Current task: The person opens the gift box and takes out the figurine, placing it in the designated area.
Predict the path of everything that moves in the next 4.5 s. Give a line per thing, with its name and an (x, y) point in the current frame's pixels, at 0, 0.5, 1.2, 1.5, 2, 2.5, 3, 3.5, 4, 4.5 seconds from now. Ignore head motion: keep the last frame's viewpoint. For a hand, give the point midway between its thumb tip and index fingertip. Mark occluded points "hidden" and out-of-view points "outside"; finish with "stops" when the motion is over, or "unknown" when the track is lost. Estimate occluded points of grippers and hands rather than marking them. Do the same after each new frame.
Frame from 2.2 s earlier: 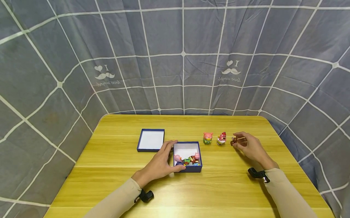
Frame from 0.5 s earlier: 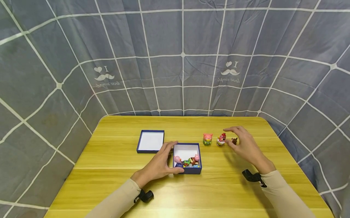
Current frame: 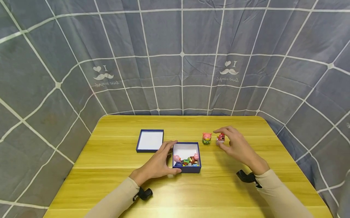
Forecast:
right hand: (214, 138) (204, 144) (193, 151) (189, 154) (183, 159) (180, 163) stops

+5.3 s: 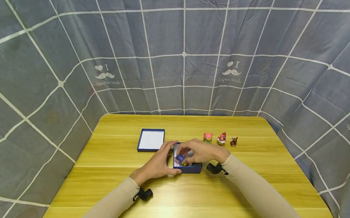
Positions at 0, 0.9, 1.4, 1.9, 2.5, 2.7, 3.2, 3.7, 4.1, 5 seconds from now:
blue and yellow figurine: (181, 159) (184, 154) (186, 153) (188, 152) (191, 151) (192, 151) (194, 149) (199, 148) (202, 149) (209, 149)
right hand: (179, 160) (181, 155) (182, 156) (184, 155) (187, 155) (187, 155) (190, 151) (195, 150) (198, 152) (205, 152)

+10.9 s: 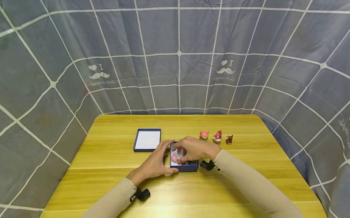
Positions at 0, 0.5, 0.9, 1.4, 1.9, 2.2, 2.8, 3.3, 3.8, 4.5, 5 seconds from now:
round pink figurine: (174, 159) (174, 159) (174, 159) (174, 160) (175, 159) (175, 159) (176, 156) (177, 154) (178, 152) (181, 151) (183, 151)
right hand: (173, 157) (172, 160) (171, 160) (171, 161) (172, 160) (173, 160) (173, 156) (174, 154) (175, 153) (179, 153) (180, 152)

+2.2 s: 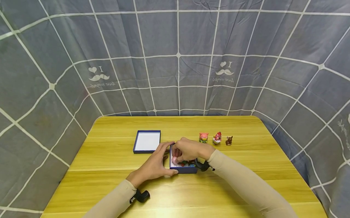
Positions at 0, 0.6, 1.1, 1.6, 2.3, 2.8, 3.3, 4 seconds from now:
round pink figurine: (174, 160) (175, 157) (176, 155) (177, 154) (180, 152) (182, 152) (185, 150) (191, 149)
right hand: (172, 161) (172, 158) (173, 156) (175, 154) (178, 154) (179, 153) (182, 152) (187, 150)

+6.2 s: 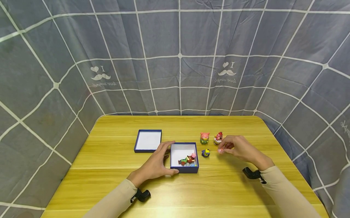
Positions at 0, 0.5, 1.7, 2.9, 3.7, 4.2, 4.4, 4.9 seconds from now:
right hand: (217, 151) (218, 153) (217, 155) (219, 150) (204, 150) (193, 154) (190, 156) (188, 158)

